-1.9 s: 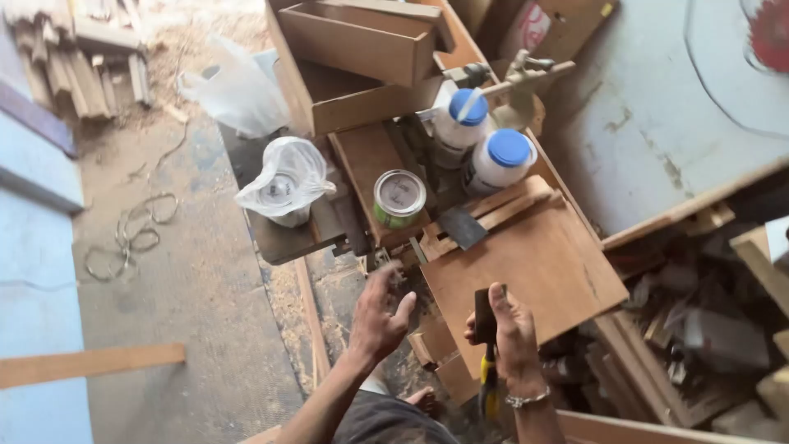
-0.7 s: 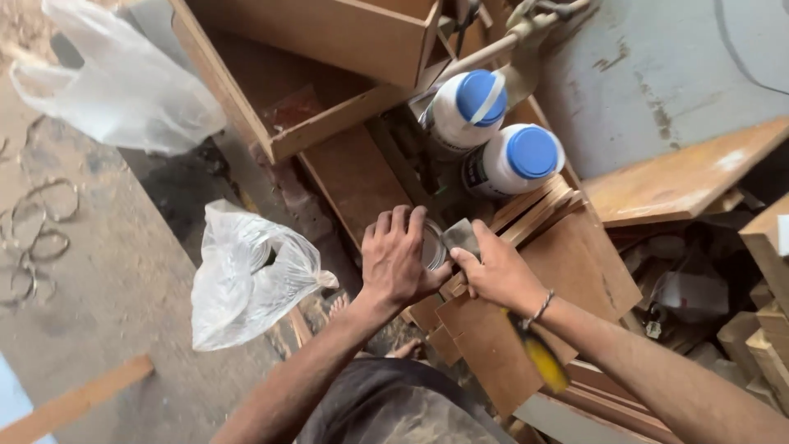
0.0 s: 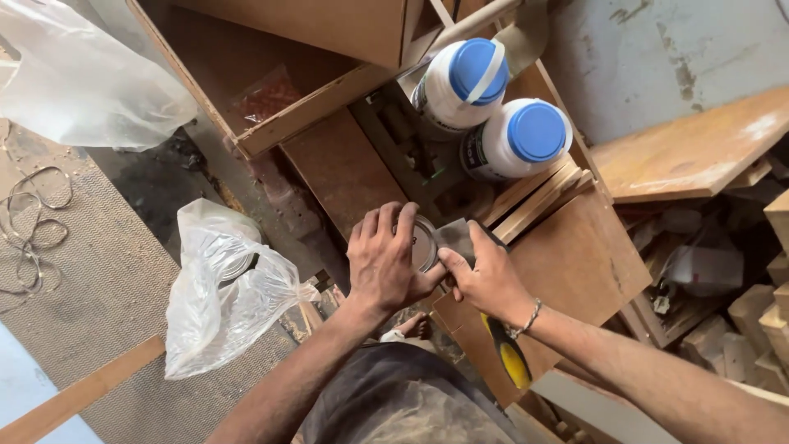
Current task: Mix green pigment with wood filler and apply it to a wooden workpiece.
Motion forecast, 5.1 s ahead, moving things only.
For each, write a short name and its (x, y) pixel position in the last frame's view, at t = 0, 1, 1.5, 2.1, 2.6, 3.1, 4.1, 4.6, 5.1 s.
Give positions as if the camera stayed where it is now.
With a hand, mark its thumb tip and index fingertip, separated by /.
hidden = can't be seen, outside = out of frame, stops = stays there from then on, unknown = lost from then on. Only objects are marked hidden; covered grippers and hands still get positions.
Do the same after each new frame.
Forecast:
small green tin can: (413, 248) (413, 248) (413, 248) (413, 248) (413, 248) (413, 248) (413, 248) (400, 258) (534, 338)
round metal can lid: (418, 245) (309, 224) (288, 218) (298, 215) stops
putty knife with yellow and black handle: (487, 308) (479, 239) (431, 150) (400, 160) stops
flat rectangular metal scraper: (474, 247) (474, 247) (474, 247) (474, 247) (474, 247) (474, 247) (495, 263) (566, 314) (672, 367)
left hand: (441, 259)/(412, 205) (268, 206)/(296, 199) (245, 213)/(258, 208) (243, 226)/(256, 201) (253, 229)/(249, 216) (356, 303)/(299, 262) (400, 306)/(332, 239) (425, 291)/(394, 230) (547, 359)/(565, 334)
right hand: (444, 251)/(448, 243) (449, 222)/(453, 208) (387, 171)/(380, 155) (379, 178)/(374, 159) (412, 167)/(417, 142) (471, 270)/(516, 236) (506, 281)/(523, 252) (586, 332)/(594, 314) (693, 390)/(713, 379)

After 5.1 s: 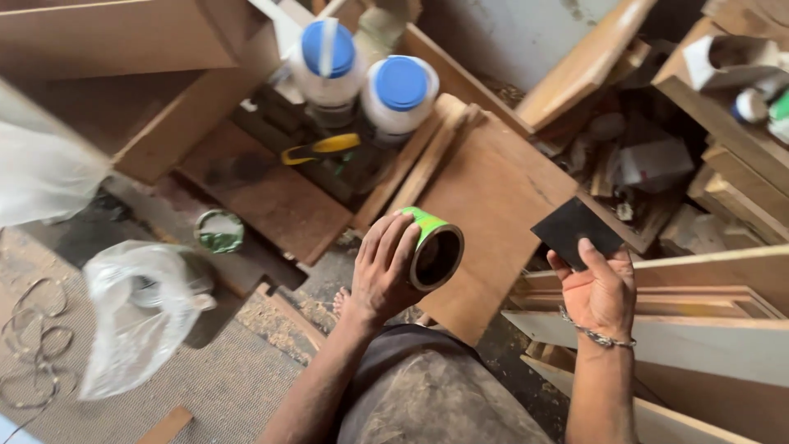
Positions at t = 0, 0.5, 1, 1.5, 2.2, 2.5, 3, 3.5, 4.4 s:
small green tin can: (427, 248) (499, 257) (506, 262) (509, 268) (515, 274) (518, 277) (512, 266) (503, 261) (496, 254)
flat rectangular metal scraper: (576, 233) (567, 270) (526, 275) (526, 275) (519, 284) (521, 286) (548, 260) (574, 264) (549, 253)
left hand: (437, 261)/(417, 223) (516, 280)/(488, 223) (519, 297)/(499, 228) (520, 305)/(503, 232) (523, 310)/(523, 241) (523, 309)/(527, 244) (519, 300)/(515, 232) (520, 287)/(495, 231) (507, 287)/(478, 228)
right hand: (584, 242)/(596, 225) (593, 276)/(594, 274) (548, 290)/(547, 282) (548, 284)/(542, 277) (535, 279)/(519, 270) (544, 283)/(525, 283) (567, 271)/(556, 259) (585, 267)/(583, 248) (555, 252)/(556, 248)

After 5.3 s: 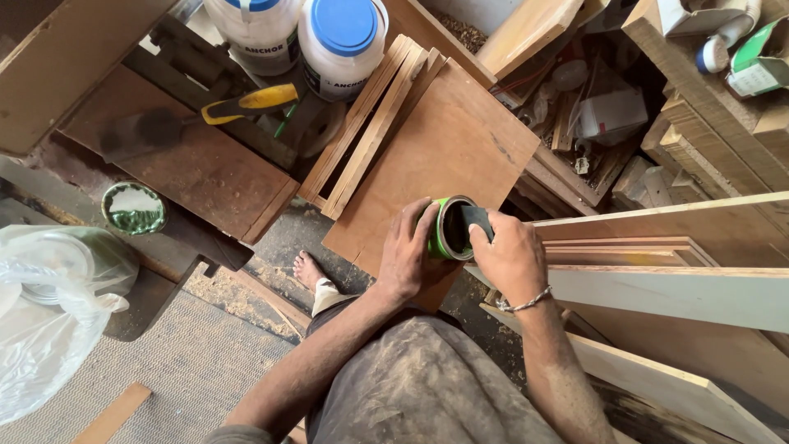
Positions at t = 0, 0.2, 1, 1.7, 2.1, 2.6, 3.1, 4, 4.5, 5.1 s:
flat rectangular metal scraper: (473, 223) (474, 226) (485, 237) (502, 238) (479, 232) (471, 234) (468, 235) (494, 205) (500, 216) (493, 229)
left hand: (460, 261)/(436, 202) (456, 259)/(436, 205) (466, 262)/(454, 209) (462, 259)/(445, 204) (460, 257)/(443, 198) (455, 260)/(444, 199) (458, 259)/(449, 202) (460, 255)/(447, 193) stops
right hand: (473, 227)/(477, 219) (470, 227)/(475, 220) (475, 235)/(470, 225) (500, 242)/(498, 233) (492, 239)/(479, 226) (478, 236)/(462, 225) (479, 232)/(462, 223) (490, 201)/(482, 195) (504, 218)/(499, 211) (498, 232)/(496, 220)

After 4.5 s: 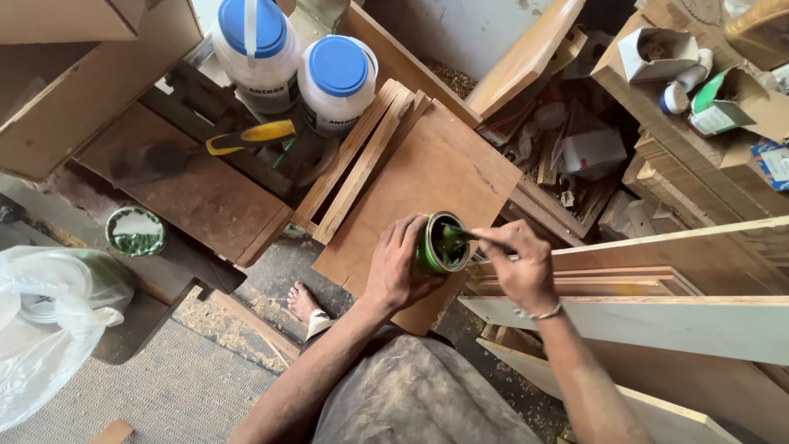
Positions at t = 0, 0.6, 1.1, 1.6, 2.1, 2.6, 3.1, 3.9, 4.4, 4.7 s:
small green tin can: (440, 243) (440, 251) (444, 240) (445, 235) (450, 235) (451, 238) (447, 240) (427, 225) (404, 210) (389, 220)
flat rectangular metal scraper: (478, 241) (472, 252) (472, 240) (474, 235) (476, 241) (477, 243) (469, 251) (457, 238) (476, 211) (481, 199)
left hand: (441, 278)/(424, 215) (444, 284)/(423, 217) (447, 260)/(447, 212) (441, 255)/(456, 210) (451, 257)/(462, 207) (448, 257)/(470, 214) (438, 253)/(465, 218) (432, 252)/(424, 196) (417, 238)/(389, 180) (401, 247)/(366, 189)
right hand: (482, 242)/(477, 236) (476, 256)/(474, 243) (468, 241)/(470, 231) (473, 235)/(468, 221) (475, 236)/(472, 220) (463, 238)/(453, 229) (462, 240)/(460, 238) (461, 241)/(446, 224) (485, 214)/(470, 191) (482, 202)/(480, 194)

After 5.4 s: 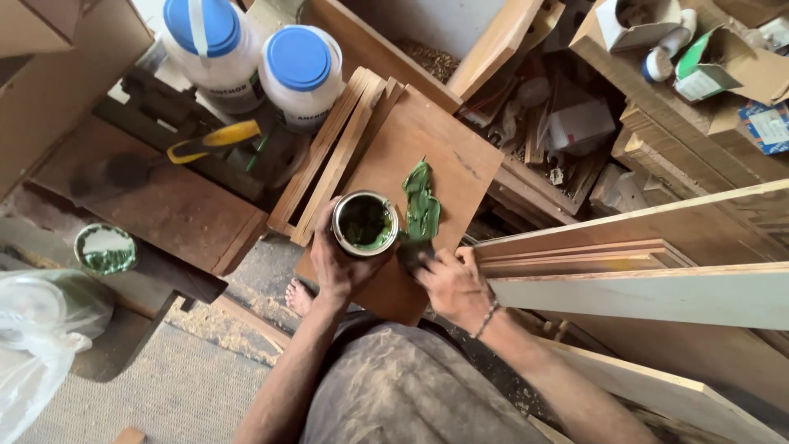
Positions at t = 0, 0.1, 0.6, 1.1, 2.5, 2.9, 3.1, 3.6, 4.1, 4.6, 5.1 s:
small green tin can: (364, 226) (364, 224) (362, 235) (362, 237) (364, 236) (364, 239) (361, 238) (360, 237) (363, 238) (372, 235) (384, 233)
flat rectangular metal scraper: (415, 255) (427, 268) (428, 168) (438, 207) (422, 225) (428, 225) (424, 192) (430, 220) (427, 210) (466, 193) (463, 214)
left hand: (395, 242)/(335, 203) (395, 242)/(334, 202) (386, 253)/(334, 208) (383, 257)/(330, 204) (382, 262)/(333, 209) (382, 260)/(333, 208) (383, 259)/(332, 208) (381, 263)/(328, 211) (384, 260)/(333, 209) (391, 257)/(345, 209) (400, 254)/(355, 206)
right hand: (432, 279)/(420, 275) (437, 262)/(423, 266) (436, 164)/(426, 156) (443, 212)/(440, 213) (440, 209)/(417, 212) (449, 213)/(420, 222) (430, 179)/(417, 178) (425, 221)/(428, 216) (448, 225)/(429, 211) (494, 205)/(470, 204) (470, 215)/(460, 205)

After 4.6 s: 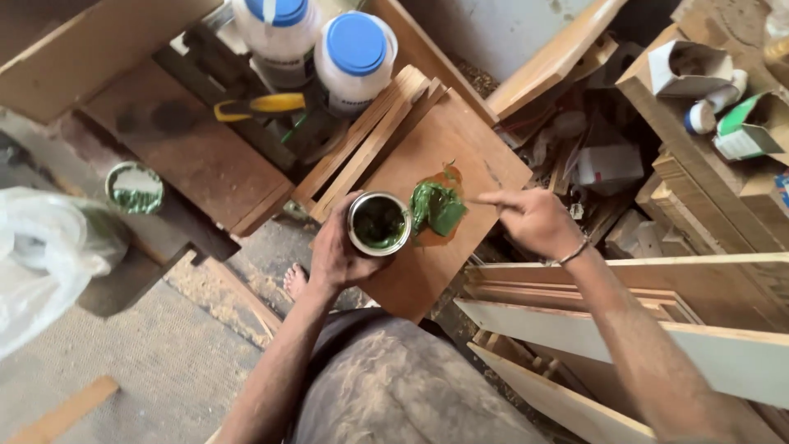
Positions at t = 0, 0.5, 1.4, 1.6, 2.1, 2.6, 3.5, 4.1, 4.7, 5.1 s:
small green tin can: (377, 224) (389, 225) (385, 229) (387, 230) (397, 232) (395, 223) (407, 218) (402, 221) (402, 217) (403, 214)
flat rectangular metal scraper: (478, 202) (471, 222) (397, 231) (406, 230) (425, 224) (442, 229) (431, 220) (431, 224) (436, 226) (444, 226)
left hand: (392, 250)/(356, 194) (401, 249)/(366, 192) (397, 257)/(381, 194) (398, 254)/(389, 195) (404, 255)/(406, 200) (403, 256)/(397, 190) (409, 253)/(404, 181) (401, 243)/(423, 188) (394, 240)/(426, 185) (391, 237)/(428, 179)
right hand: (504, 219)/(480, 214) (478, 225)/(470, 213) (409, 230)/(390, 223) (415, 236)/(400, 228) (415, 227)/(406, 214) (438, 226)/(428, 213) (432, 220)/(424, 206) (419, 218)/(407, 206) (435, 221)/(425, 198) (449, 225)/(434, 203)

